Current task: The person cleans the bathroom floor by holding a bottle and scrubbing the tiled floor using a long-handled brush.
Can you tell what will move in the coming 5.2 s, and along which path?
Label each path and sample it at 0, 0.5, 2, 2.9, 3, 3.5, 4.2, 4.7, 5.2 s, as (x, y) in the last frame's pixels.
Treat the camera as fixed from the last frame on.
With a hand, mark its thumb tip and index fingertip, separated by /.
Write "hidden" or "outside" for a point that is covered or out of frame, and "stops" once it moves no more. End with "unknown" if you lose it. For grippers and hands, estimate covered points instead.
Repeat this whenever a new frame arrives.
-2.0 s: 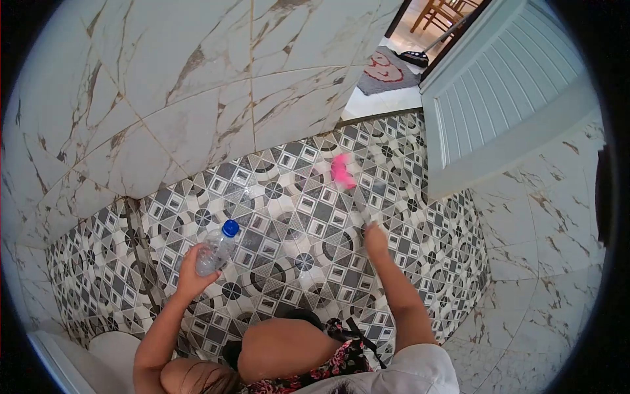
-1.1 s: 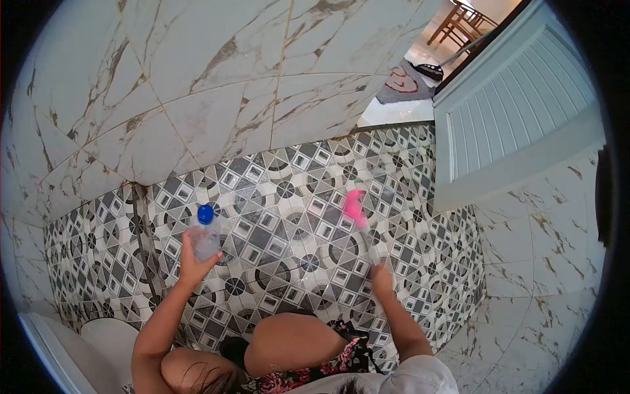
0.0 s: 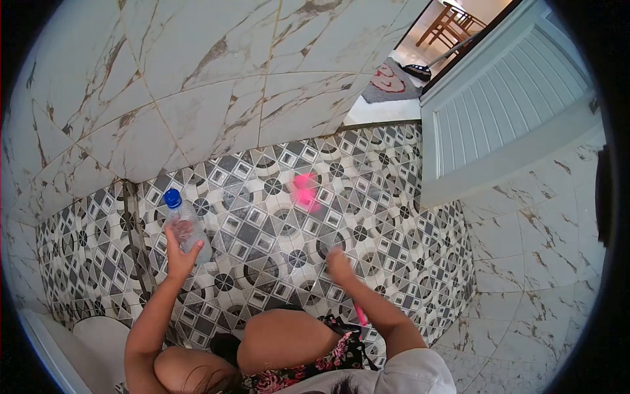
clear plastic bottle: (185, 228) (184, 235) (181, 230) (180, 235) (182, 237) (158, 234) (135, 236) (94, 251) (98, 256)
pink long-handled brush: (329, 246) (352, 196) (329, 189) (374, 232) (369, 239) (292, 225) (273, 224) (223, 240) (199, 214)
blue bottle cap: (172, 198) (171, 218) (178, 221) (171, 233) (172, 236) (152, 228) (119, 232) (85, 245) (87, 250)
left hand: (201, 242)/(178, 218) (195, 242)/(170, 220) (193, 237)/(173, 214) (187, 246)/(171, 222) (188, 248)/(173, 224) (168, 243)/(146, 219) (141, 238)/(117, 227) (105, 245)/(82, 247) (111, 252)/(94, 250)
right hand: (333, 260)/(334, 258) (351, 203)/(354, 207) (328, 196)/(339, 202) (367, 238)/(370, 248) (361, 247)/(364, 255) (297, 232)/(303, 241) (275, 232)/(287, 239) (228, 245)/(243, 243) (207, 232)/(222, 229)

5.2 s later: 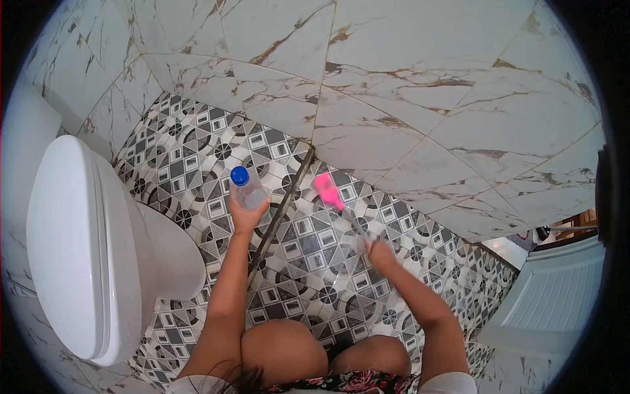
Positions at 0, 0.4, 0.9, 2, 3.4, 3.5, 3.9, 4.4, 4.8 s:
pink long-handled brush: (361, 233) (367, 241) (347, 293) (334, 287) (359, 226) (349, 260) (342, 273) (358, 260) (351, 268)
blue bottle cap: (239, 176) (240, 182) (233, 180) (234, 167) (235, 159) (235, 159) (238, 158) (240, 157) (244, 157)
right hand: (359, 253)/(368, 259) (360, 258)/(369, 264) (358, 295)/(367, 299) (346, 284)/(354, 285) (363, 232)/(368, 240) (359, 255)/(366, 259) (357, 266)/(364, 269) (361, 270)/(369, 271) (357, 276)/(365, 277)

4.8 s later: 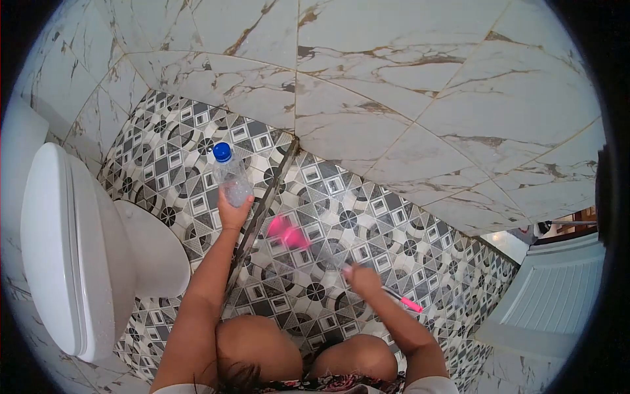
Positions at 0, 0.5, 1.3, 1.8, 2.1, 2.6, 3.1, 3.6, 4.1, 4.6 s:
clear plastic bottle: (232, 178) (231, 180) (230, 183) (230, 183) (231, 183) (230, 184) (227, 181) (293, 202) (348, 250) (371, 248)
pink long-handled brush: (339, 264) (384, 254) (404, 293) (374, 257) (359, 234) (435, 293) (413, 307) (425, 331) (438, 337) (434, 325)
blue bottle cap: (222, 152) (219, 154) (214, 158) (216, 158) (219, 158) (212, 164) (215, 154) (292, 165) (355, 235) (398, 238)
left hand: (252, 195)/(232, 184) (251, 197)/(230, 183) (250, 198)/(231, 184) (250, 198)/(230, 184) (251, 198)/(230, 184) (249, 200)/(229, 184) (246, 193)/(225, 182) (306, 222)/(292, 200) (352, 269)/(346, 239) (362, 260)/(368, 233)
right hand: (344, 273)/(354, 273) (374, 267)/(377, 272) (394, 305)/(398, 310) (368, 271)/(374, 276) (355, 247)/(362, 254) (424, 295)/(422, 302) (406, 310)/(406, 319) (415, 346)/(414, 348) (437, 347)/(431, 350) (427, 338)/(421, 340)

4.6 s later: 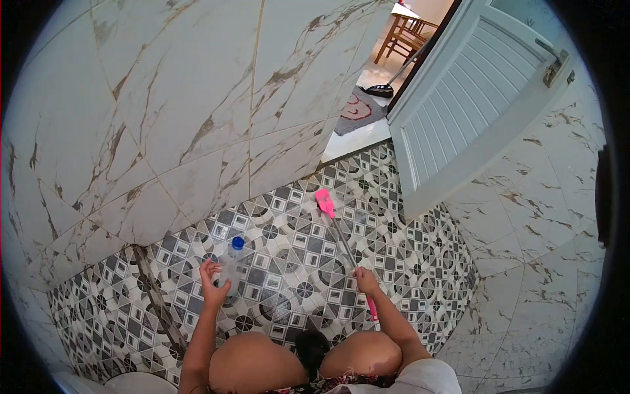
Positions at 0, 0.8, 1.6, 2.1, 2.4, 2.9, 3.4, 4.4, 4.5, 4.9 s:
clear plastic bottle: (227, 268) (254, 256) (253, 262) (257, 262) (256, 269) (255, 269) (255, 268) (259, 267) stops
pink long-handled brush: (349, 256) (353, 268) (346, 306) (347, 292) (338, 283) (310, 265) (340, 281) (394, 301) (388, 303) (387, 289)
blue bottle cap: (237, 243) (275, 240) (250, 252) (255, 251) (256, 261) stops
left hand: (231, 281)/(214, 262) (247, 271)/(234, 257) (266, 268)/(244, 252) (264, 256)/(244, 236) (265, 263)/(262, 255) stops
right hand: (356, 269)/(355, 274) (362, 280)/(364, 284) (358, 312)/(361, 318) (356, 297)/(363, 301) (347, 287)/(351, 293) (323, 269)/(330, 273) (349, 288)/(357, 292) (384, 308)/(384, 316) (377, 311)/(376, 319) (382, 299)/(383, 307)

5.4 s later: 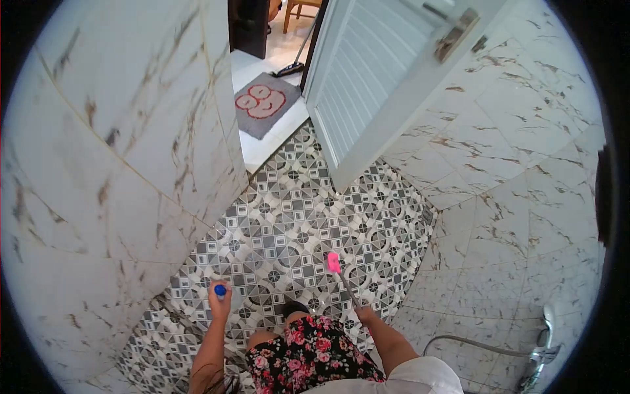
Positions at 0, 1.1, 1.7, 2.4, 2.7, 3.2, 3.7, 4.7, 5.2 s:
clear plastic bottle: (223, 292) outside (426, 383) (506, 300) (516, 309) (519, 321) (525, 333) (533, 353) (528, 362)
pink long-handled brush: (352, 295) (247, 383) outside (507, 345) (516, 355) (500, 335) (492, 357) (486, 384) (477, 391)
blue bottle cap: (219, 290) (316, 376) (402, 364) (515, 298) (519, 310) (508, 326) (501, 346) (495, 370) (488, 376)
left hand: (229, 290)/(224, 287) (328, 375)/(314, 365) (440, 358)/(394, 377) (516, 284)/(498, 304) (521, 293)/(504, 319) (524, 299)/(508, 336) (530, 313)/(516, 351) (537, 335)/(523, 371) (532, 344)/(518, 380)
right hand: (352, 307)/(357, 312) outside/(319, 367) (416, 384)/(397, 368) (518, 296)/(510, 302) (522, 303)/(516, 319) (511, 318)/(501, 331) (500, 344)/(497, 347) (493, 372)/(492, 366) (484, 381)/(488, 369)

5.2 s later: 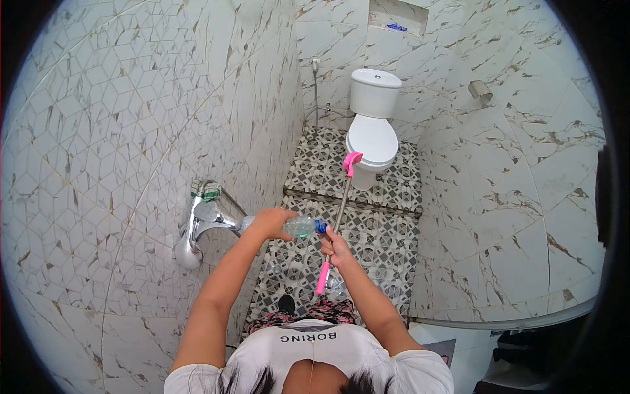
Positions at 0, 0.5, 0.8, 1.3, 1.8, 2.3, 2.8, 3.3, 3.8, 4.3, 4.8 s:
clear plastic bottle: (285, 227) (286, 222) (284, 216) (274, 210) (273, 206) (295, 201) (327, 224) (340, 273) (366, 278) stops
pink long-handled brush: (338, 221) (336, 216) (334, 215) (332, 160) (314, 135) (304, 158) (337, 196) (352, 264) (371, 270) stops
blue bottle cap: (323, 228) (324, 223) (320, 222) (322, 174) (314, 153) (314, 181) (340, 244) (353, 276) (370, 282) (366, 284) (365, 285)
left hand: (289, 240)/(296, 216) (289, 233)/(295, 210) (288, 230)/(293, 206) (283, 220)/(277, 201) (283, 214)/(276, 195) (303, 217)/(298, 193) (321, 238)/(321, 215) (320, 289)/(316, 273) (277, 313)/(275, 308) (261, 325)/(257, 323) (259, 322)/(255, 322)
right hand: (330, 225)/(326, 233) (328, 221)/(324, 226) (325, 219)/(321, 224) (319, 179)/(326, 174) (312, 159)/(316, 153) (313, 182)/(316, 180) (337, 210)/(347, 219) (349, 274)/(356, 275) (368, 282)/(374, 281) (363, 285)/(370, 283) (362, 282)/(368, 283)

